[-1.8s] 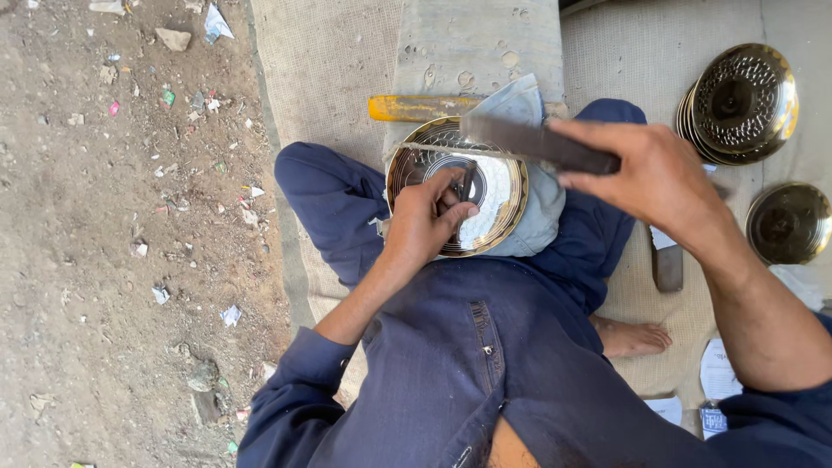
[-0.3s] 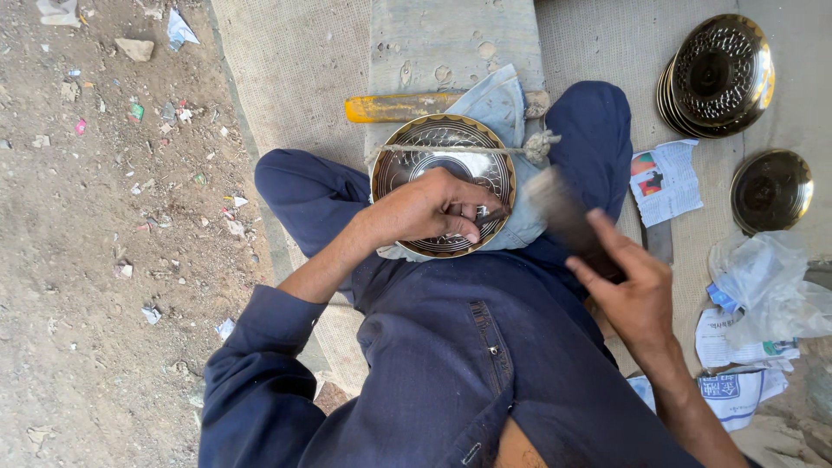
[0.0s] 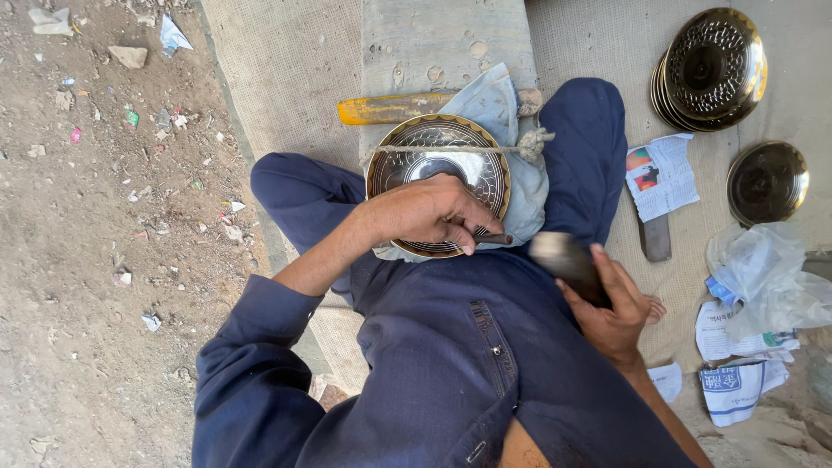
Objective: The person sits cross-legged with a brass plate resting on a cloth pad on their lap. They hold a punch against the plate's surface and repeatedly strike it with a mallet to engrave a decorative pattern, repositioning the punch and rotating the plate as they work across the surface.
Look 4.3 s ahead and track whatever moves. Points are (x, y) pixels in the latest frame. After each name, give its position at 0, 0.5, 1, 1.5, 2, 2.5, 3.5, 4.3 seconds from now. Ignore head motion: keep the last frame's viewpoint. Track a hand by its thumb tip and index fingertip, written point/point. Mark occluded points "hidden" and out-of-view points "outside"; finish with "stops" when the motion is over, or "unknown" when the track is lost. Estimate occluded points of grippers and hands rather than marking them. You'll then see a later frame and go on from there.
small metal punch: (490, 238) (493, 225) (487, 211) (452, 179) (451, 178) (477, 211) (414, 175) (406, 191)
dark wooden mallet stick: (585, 277) (593, 265) (579, 247) (582, 147) (580, 157) (574, 238) (518, 120) (524, 106)
left hand: (476, 254)/(506, 233) (478, 241)/(506, 218) (477, 234)/(499, 203) (461, 209)/(451, 174) (459, 204)/(459, 162) (469, 228)/(494, 200) (433, 191)/(408, 164) (429, 196)/(404, 190)
right hand: (563, 280)/(597, 242) (563, 270)/(595, 230) (562, 257)/(591, 212) (551, 189)/(553, 118) (557, 188)/(567, 120) (556, 253)/(589, 209) (501, 148)/(465, 95) (482, 147)/(436, 97)

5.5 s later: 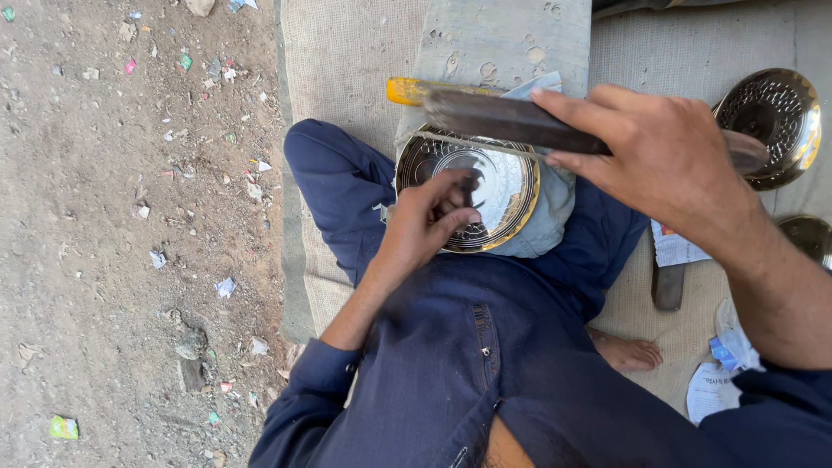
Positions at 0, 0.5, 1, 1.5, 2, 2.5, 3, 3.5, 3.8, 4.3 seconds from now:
small metal punch: (468, 191) (500, 219) (486, 199) (484, 195) (344, 120) (403, 154) (402, 148) (407, 148) (407, 151) (407, 156)
dark wooden mallet stick: (591, 133) (598, 245) (616, 221) (610, 197) (652, 265) (619, 295) stops
left hand: (477, 214)/(470, 172) (491, 237)/(516, 206) (487, 224)/(495, 188) (486, 219)/(493, 181) (363, 125)/(361, 110) (437, 155)/(419, 130) (424, 132)/(420, 116) (424, 136)/(419, 126) (437, 156)/(417, 134) (438, 151)/(419, 143)
right hand: (552, 168)/(539, 95) (572, 253)/(604, 209) (587, 244)/(614, 193) (580, 224)/(584, 162) (633, 252)/(661, 242) (522, 179)/(552, 145) (534, 93)/(525, 84) (557, 104)/(530, 95) (562, 193)/(558, 192) (535, 168)/(534, 185)

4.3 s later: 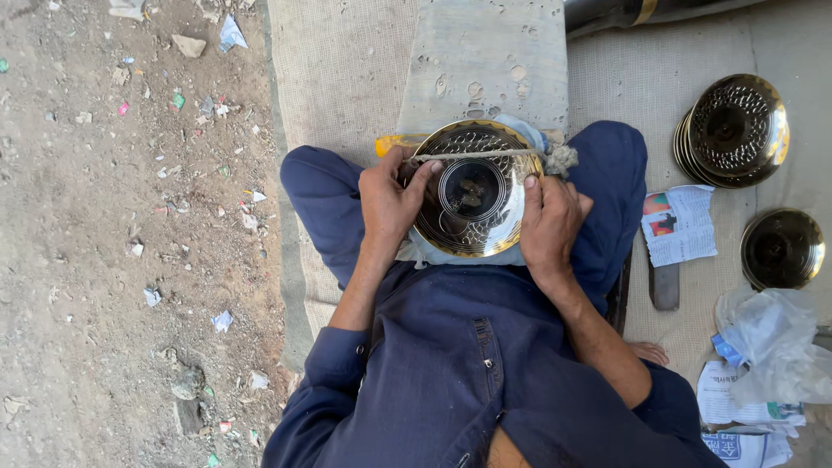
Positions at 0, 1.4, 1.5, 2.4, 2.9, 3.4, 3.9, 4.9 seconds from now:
small metal punch: (406, 172) (411, 175) (411, 177) (401, 169) (347, 192) (433, 175) (429, 198) (463, 189)
dark wooden mallet stick: (621, 292) (621, 292) (621, 292) (621, 292) (636, 273) (644, 262) (655, 177) (604, 183)
left hand: (436, 165)/(416, 159) (430, 167)/(412, 171) (430, 169)/(413, 174) (425, 162)/(414, 147) (361, 190)/(352, 178) (456, 190)/(443, 171) (449, 199)/(428, 168) (472, 216)/(477, 175)
right hand: (529, 175)/(530, 192) (523, 129)/(560, 131) (529, 159)/(559, 166) (521, 158)/(540, 154) (641, 198)/(656, 182) (636, 250)/(628, 260) (620, 181)/(643, 155) (575, 214)/(577, 152)

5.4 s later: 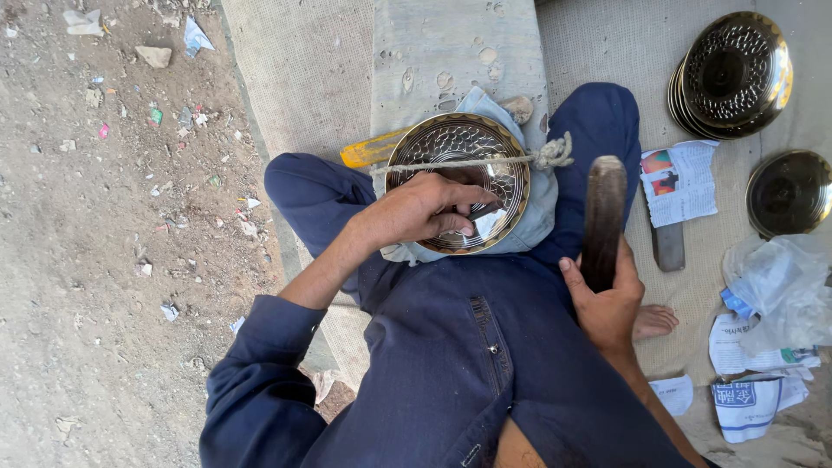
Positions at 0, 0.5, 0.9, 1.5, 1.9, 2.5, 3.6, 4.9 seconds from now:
small metal punch: (482, 208) (462, 191) (418, 194) (425, 187) (435, 184) (444, 179) (477, 198) (417, 211)
dark wooden mallet stick: (599, 254) (586, 207) (563, 157) (544, 148) (549, 145) (587, 191) (590, 231) (579, 163)
left hand: (471, 229)/(498, 197) (462, 221)/(467, 179) (438, 205)/(416, 171) (441, 204)/(420, 171) (450, 208)/(433, 170) (455, 205)/(447, 168) (472, 223)/(487, 184) (440, 206)/(412, 179)
right hand: (564, 258)/(600, 219) (556, 215)/(572, 158) (538, 182)/(523, 122) (514, 169)/(491, 98) (531, 182)/(515, 115) (559, 214)/(565, 144) (557, 246)/(578, 196) (515, 183)/(484, 126)

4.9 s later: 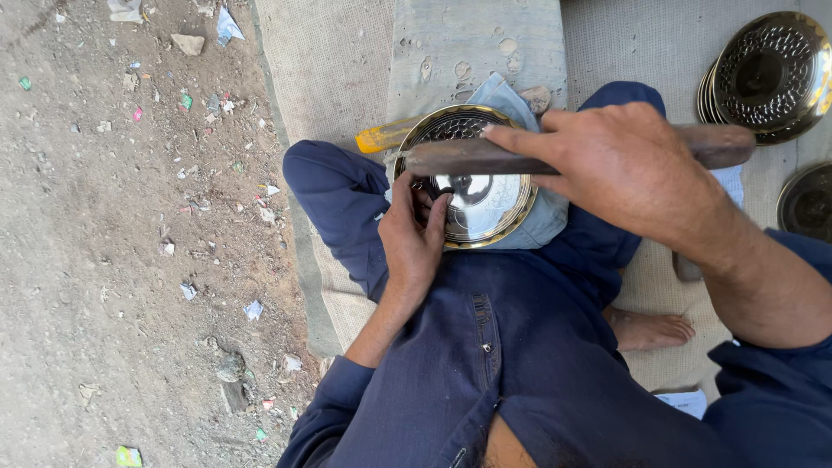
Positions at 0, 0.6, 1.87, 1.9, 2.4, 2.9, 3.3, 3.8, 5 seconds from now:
small metal punch: (422, 202) (449, 176) (483, 201) (483, 200) (484, 201) (461, 183) (433, 177) (428, 180) (469, 179)
dark wooden mallet stick: (578, 152) (567, 152) (595, 262) (594, 261) (604, 253) (580, 211) (575, 159) (576, 134) (598, 195)
left hand: (446, 198)/(418, 169) (462, 200)/(447, 160) (471, 229)/(499, 197) (471, 228)/(499, 196) (471, 225)/(502, 194) (459, 208)/(466, 168) (445, 194)/(429, 161) (443, 193)/(419, 166) (472, 204)/(476, 164)
right hand: (521, 176)/(492, 116) (548, 181)/(540, 111) (569, 277)/(604, 233) (570, 275)/(607, 232) (565, 261)/(603, 217) (559, 216)/(570, 153) (528, 167)/(510, 103) (531, 162)/(510, 95) (569, 219)/(573, 154)

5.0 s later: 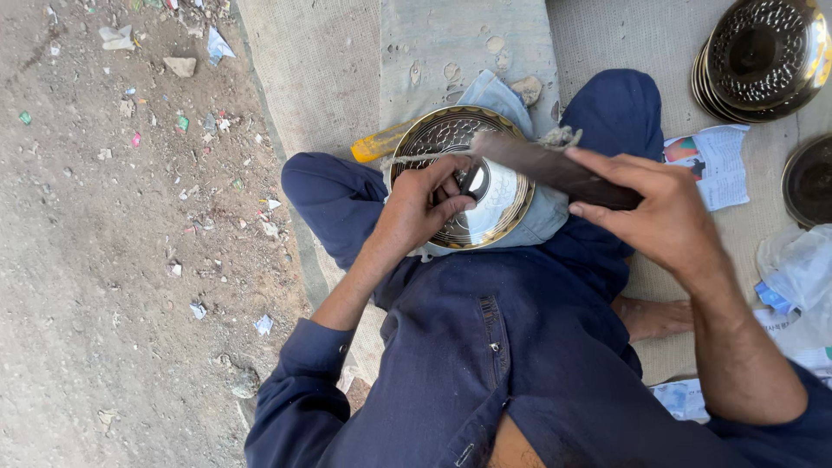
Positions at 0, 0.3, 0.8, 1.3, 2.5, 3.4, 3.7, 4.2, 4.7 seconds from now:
small metal punch: (468, 179) (480, 185) (497, 208) (473, 184) (444, 184) (484, 182) (508, 207) (498, 201) (469, 170)
dark wooden mallet stick: (598, 186) (623, 218) (619, 252) (592, 206) (602, 154) (626, 182) (608, 251) (608, 238) (619, 156)
left hand: (473, 204)/(473, 163) (476, 211)/(491, 173) (484, 224)/(512, 195) (466, 208)/(478, 171) (463, 195)/(438, 171) (488, 206)/(495, 167) (500, 222)/(526, 193) (495, 218)/(510, 185) (481, 198)/(470, 162)
right hand: (571, 212)/(570, 146) (592, 234)/(616, 176) (583, 253)/(617, 212) (568, 217)/(589, 160) (568, 180)/(548, 120) (597, 217)/(609, 145) (596, 263)/(617, 222) (589, 244)/(619, 193) (567, 189)/(559, 117)

